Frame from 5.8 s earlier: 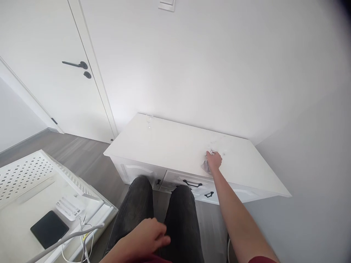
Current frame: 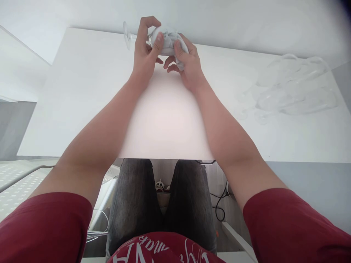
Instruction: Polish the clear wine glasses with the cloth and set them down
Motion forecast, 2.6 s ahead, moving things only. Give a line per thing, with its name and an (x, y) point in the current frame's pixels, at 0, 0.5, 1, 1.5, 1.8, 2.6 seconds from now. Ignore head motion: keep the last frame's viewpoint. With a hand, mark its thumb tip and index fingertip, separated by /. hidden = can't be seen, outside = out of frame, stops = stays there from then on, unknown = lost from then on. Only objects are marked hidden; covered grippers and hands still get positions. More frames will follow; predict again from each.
right hand: (172, 38)/(168, 38) (176, 33)/(171, 39) (179, 28)/(174, 37) (179, 31)/(176, 35) (181, 33)/(178, 36) (172, 36)/(177, 38)

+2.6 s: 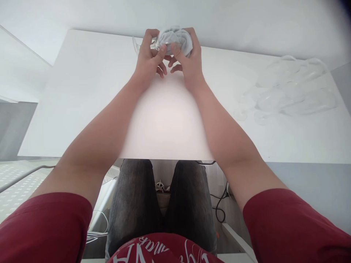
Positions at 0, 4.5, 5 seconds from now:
light grey cloth: (175, 41) (182, 43) (182, 39)
clear wine glass: (160, 43) (169, 49) (169, 44)
right hand: (173, 38)/(178, 39) (187, 31)/(187, 42) (188, 31)/(188, 38)

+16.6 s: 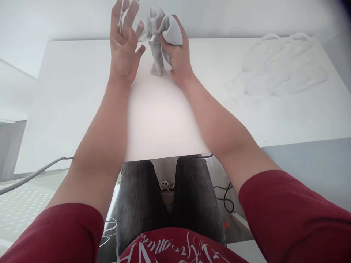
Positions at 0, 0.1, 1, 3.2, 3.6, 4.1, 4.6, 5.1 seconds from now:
light grey cloth: (163, 38) (162, 39) (155, 83) (150, 79) (185, 100) (204, 106) (207, 110) (210, 122)
clear wine glass: (140, 29) (140, 28) (148, 46) (144, 42) (197, 80) (226, 80) (224, 78) (227, 82)
left hand: (131, 35)/(124, 0) (131, 33)/(126, 1) (136, 24)/(153, 25) (137, 35)/(144, 14) (121, 15)/(149, 11) (126, 15)/(148, 19) (130, 15)/(149, 19) (134, 18)/(148, 29)
right hand: (156, 31)/(161, 28) (154, 31)/(157, 29) (153, 53)/(148, 63) (140, 64)/(143, 63) (184, 88)/(182, 93) (211, 92)/(207, 98) (211, 101)/(216, 93) (208, 120)/(206, 106)

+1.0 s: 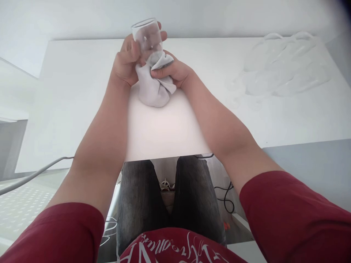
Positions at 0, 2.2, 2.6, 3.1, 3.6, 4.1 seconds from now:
light grey cloth: (155, 82) (151, 79) (186, 99) (205, 106) (208, 110) (211, 122)
clear wine glass: (149, 45) (144, 40) (198, 80) (227, 80) (225, 77) (229, 81)
left hand: (137, 23)/(154, 24) (138, 33)/(145, 12) (122, 13)/(150, 9) (127, 13)/(149, 18) (131, 13)/(150, 18) (135, 16)/(149, 28)
right hand: (154, 52)/(149, 62) (141, 63)/(143, 62) (185, 87)/(183, 92) (212, 92)/(208, 97) (212, 101)/(217, 93) (209, 119)/(207, 105)

